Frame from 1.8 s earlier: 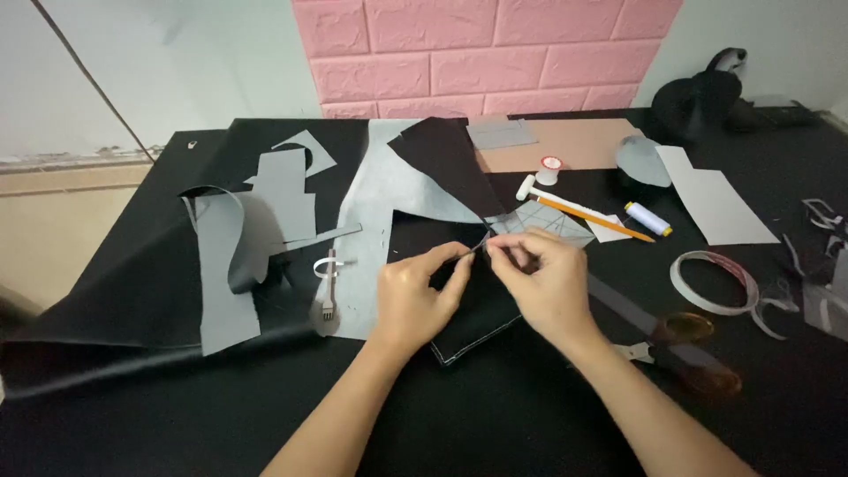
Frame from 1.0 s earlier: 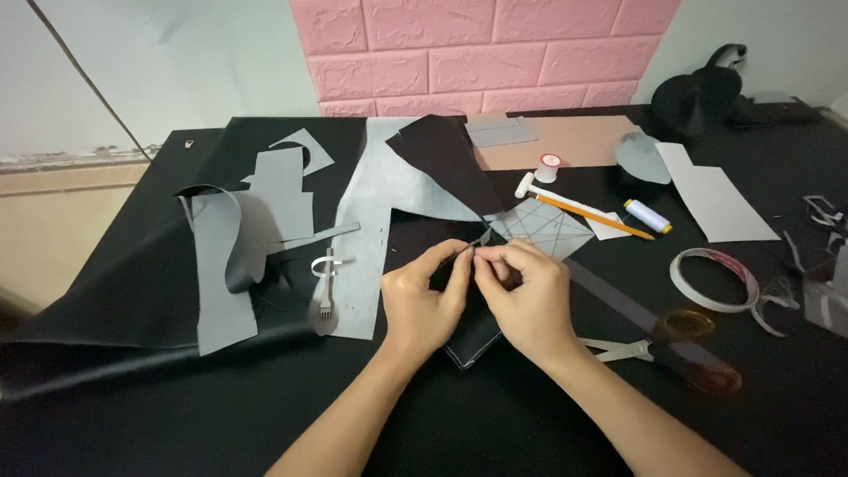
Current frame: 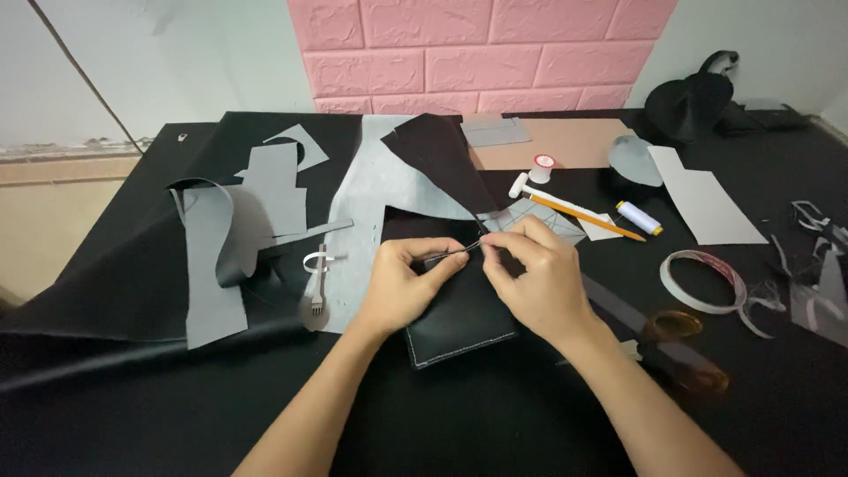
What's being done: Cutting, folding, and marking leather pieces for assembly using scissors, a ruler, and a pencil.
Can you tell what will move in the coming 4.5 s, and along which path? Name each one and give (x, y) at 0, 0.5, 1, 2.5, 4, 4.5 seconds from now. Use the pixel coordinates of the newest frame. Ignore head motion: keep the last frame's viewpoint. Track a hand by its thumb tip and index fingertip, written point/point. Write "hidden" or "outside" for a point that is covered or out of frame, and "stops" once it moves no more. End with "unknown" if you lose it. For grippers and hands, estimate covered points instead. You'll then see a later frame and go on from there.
stitched black leather pouch: (460, 313) (451, 305) (434, 276) (417, 305) (426, 289) (426, 290)
amber-handled scissors: (652, 350) (652, 350) (652, 350) (523, 315) (488, 306) (489, 305)
left hand: (463, 260)/(464, 252) (456, 260)/(457, 250) (423, 228)/(428, 221) (435, 256)/(435, 243) (426, 231)/(428, 230) (424, 230)/(428, 231)
right hand: (490, 246)/(483, 241) (518, 232)/(503, 221) (635, 312)/(598, 291) (546, 339)/(530, 300) (501, 337)/(502, 290) (503, 335)/(500, 290)

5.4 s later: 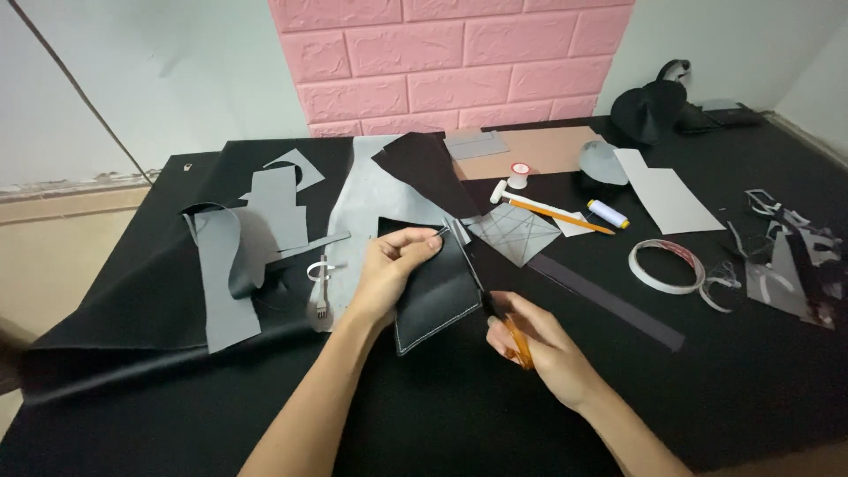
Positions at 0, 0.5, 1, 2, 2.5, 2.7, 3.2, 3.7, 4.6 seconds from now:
stitched black leather pouch: (436, 294) (440, 295) (443, 296) (437, 299) (439, 300) (437, 300) (444, 315) (443, 309) (463, 312)
amber-handled scissors: (489, 299) (489, 300) (491, 300) (486, 298) (485, 299) (485, 301) (513, 274) (489, 295) (519, 269)
left hand: (438, 242)/(441, 240) (444, 242)/(444, 237) (446, 242)/(445, 238) (447, 247)/(449, 244) (449, 247)/(452, 245) (449, 250)/(450, 245) (461, 269)/(464, 266) (456, 258)/(460, 255) (467, 273)/(476, 245)
right hand: (495, 325)/(468, 308) (493, 325)/(471, 313) (490, 322)/(469, 303) (487, 322)/(469, 315) (489, 332)/(470, 316) (488, 333)/(472, 321) (509, 299)/(499, 291) (496, 326)/(473, 310) (477, 312)/(497, 273)

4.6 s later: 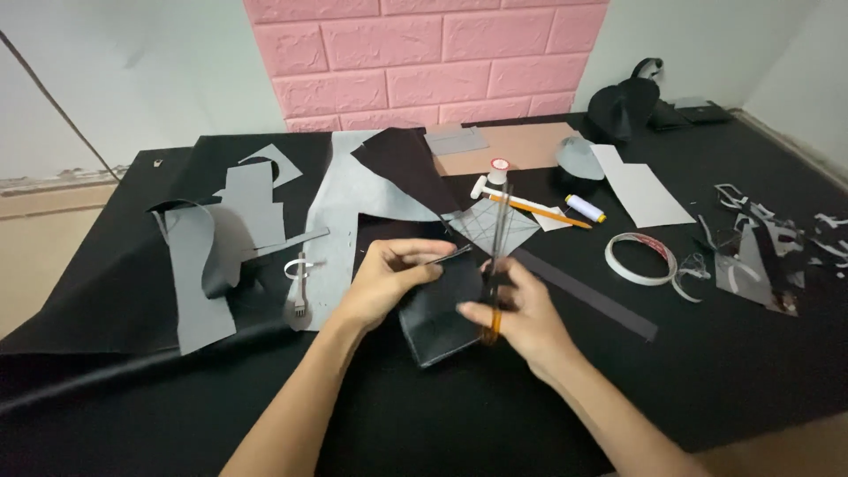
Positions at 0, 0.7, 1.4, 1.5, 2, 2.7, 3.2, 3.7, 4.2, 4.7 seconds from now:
stitched black leather pouch: (441, 309) (438, 264) (437, 255) (434, 256) (432, 257) (411, 277) (431, 250) (384, 226) (340, 210) (338, 214)
amber-handled scissors: (496, 265) (484, 222) (498, 212) (495, 212) (494, 212) (474, 231) (485, 225) (485, 221) (429, 261) (426, 260)
left hand: (444, 270)/(453, 242) (423, 257)/(425, 265) (415, 238)/(408, 223) (407, 232)/(405, 223) (385, 223)/(388, 205) (431, 256)/(414, 223) (470, 272)/(449, 255) (426, 224)/(406, 222) (380, 206)/(366, 214) (376, 205)/(363, 219)
right hand: (455, 309)/(475, 269) (461, 231)/(464, 219) (456, 241)/(476, 217) (452, 243)/(472, 216) (453, 242)/(475, 214) (445, 269)/(461, 230) (441, 261)/(464, 224) (469, 235)/(459, 231) (426, 285)/(413, 281) (425, 285)/(414, 284)

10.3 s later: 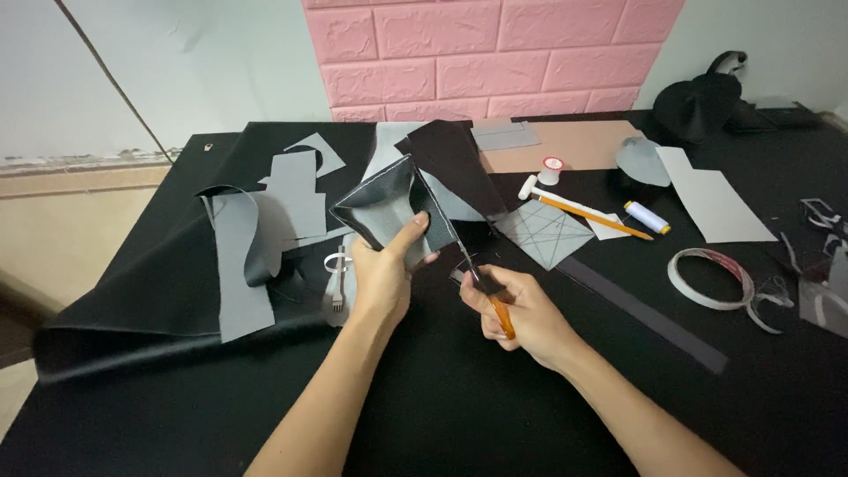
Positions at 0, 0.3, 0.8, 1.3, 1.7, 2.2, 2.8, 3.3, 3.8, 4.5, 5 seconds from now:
stitched black leather pouch: (390, 211) (395, 211) (407, 217) (409, 218) (410, 219) (414, 219) (437, 228) (434, 228) (436, 230) (472, 259) (462, 257)
amber-handled scissors: (472, 265) (473, 262) (478, 264) (479, 263) (479, 265) (483, 264) (493, 266) (492, 266) (497, 264) (550, 227) (536, 233)
left hand: (431, 213)/(412, 219) (435, 212)/(418, 220) (447, 216)/(428, 222) (452, 217)/(430, 226) (453, 214)/(426, 225) (451, 219)/(428, 228) (472, 233)/(449, 240) (467, 229)/(443, 236) (478, 228)/(450, 232) (498, 254)/(439, 189) (513, 251)/(488, 265)
right hand: (464, 290)/(462, 296) (471, 285)/(469, 298) (469, 282)/(467, 293) (468, 279)/(469, 291) (467, 281)/(465, 290) (472, 278)/(471, 291) (472, 278)/(476, 290) (468, 280)/(476, 291) (470, 280)/(473, 277) (508, 251)/(525, 230) (504, 246)/(512, 227)

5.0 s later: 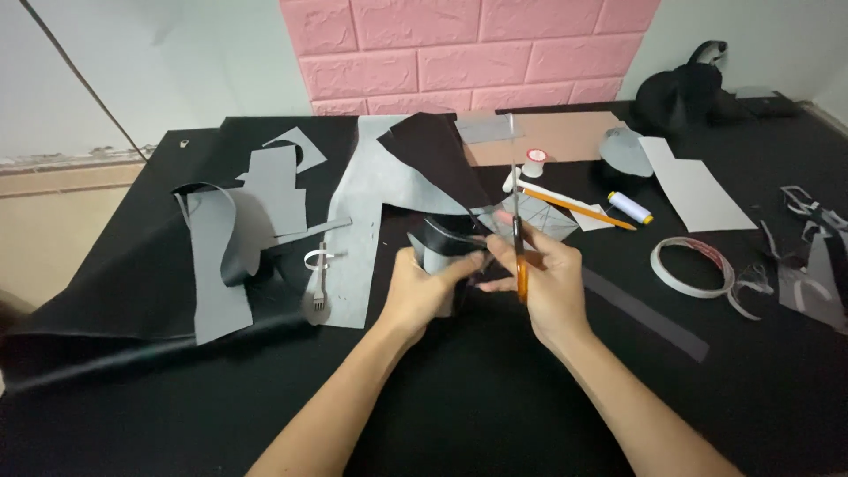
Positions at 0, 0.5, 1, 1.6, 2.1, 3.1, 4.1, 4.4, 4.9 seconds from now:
stitched black leather pouch: (444, 252) (397, 242) (414, 250) (409, 245) (409, 247) (398, 246) (392, 251) (389, 251) (398, 259)
amber-handled scissors: (518, 225) (475, 257) (472, 257) (472, 255) (474, 255) (474, 261) (474, 272) (472, 273) (484, 267)
left hand: (496, 244)/(471, 259) (446, 212)/(413, 209) (451, 212)/(412, 221) (447, 225)/(395, 230) (453, 220)/(402, 225) (446, 227)/(412, 217) (429, 241)/(413, 221) (427, 244)/(417, 221) (441, 257)/(429, 234)
right hand: (486, 239)/(495, 219) (456, 273)/(455, 265) (453, 273)/(454, 280) (460, 275)/(453, 275) (464, 276)/(455, 270) (458, 283)/(453, 276) (459, 299)/(455, 290) (459, 300)/(454, 290) (463, 290)/(459, 277)

